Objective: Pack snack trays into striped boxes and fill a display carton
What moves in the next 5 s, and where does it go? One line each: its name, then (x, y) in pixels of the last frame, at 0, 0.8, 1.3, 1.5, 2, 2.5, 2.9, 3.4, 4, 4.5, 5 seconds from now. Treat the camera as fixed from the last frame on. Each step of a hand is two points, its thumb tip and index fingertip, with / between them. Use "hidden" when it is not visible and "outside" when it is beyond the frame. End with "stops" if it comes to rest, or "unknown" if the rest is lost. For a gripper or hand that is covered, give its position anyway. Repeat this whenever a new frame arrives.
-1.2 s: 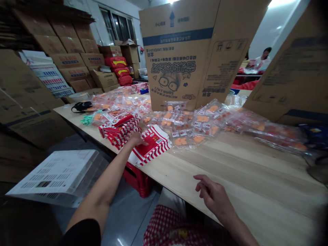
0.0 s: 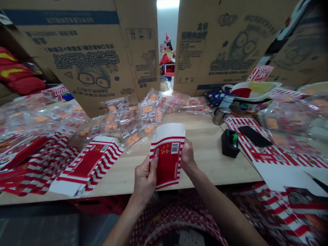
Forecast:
red and white striped snack box: (167, 159) (167, 176) (172, 187) (173, 189) (175, 192) (176, 195) (179, 153) (182, 152) (178, 153) (174, 157) (169, 153)
left hand: (157, 159)/(161, 162) (153, 153)/(150, 145) (159, 154)/(160, 150) (162, 162)/(163, 161) (168, 162)/(169, 161) (173, 176)/(175, 170) (168, 148)/(171, 141) (175, 148)/(175, 143) (173, 150)/(178, 149) (173, 156)/(170, 152) (174, 150)/(164, 140)
right hand: (178, 136)/(174, 143) (175, 148)/(173, 144) (179, 154)/(177, 152) (181, 158)/(179, 161) (186, 165)/(186, 165) (188, 173)/(183, 175) (236, 145)/(235, 145) (237, 152)/(239, 154) (233, 162)/(236, 164) (178, 154)/(179, 133) (174, 153)/(174, 134)

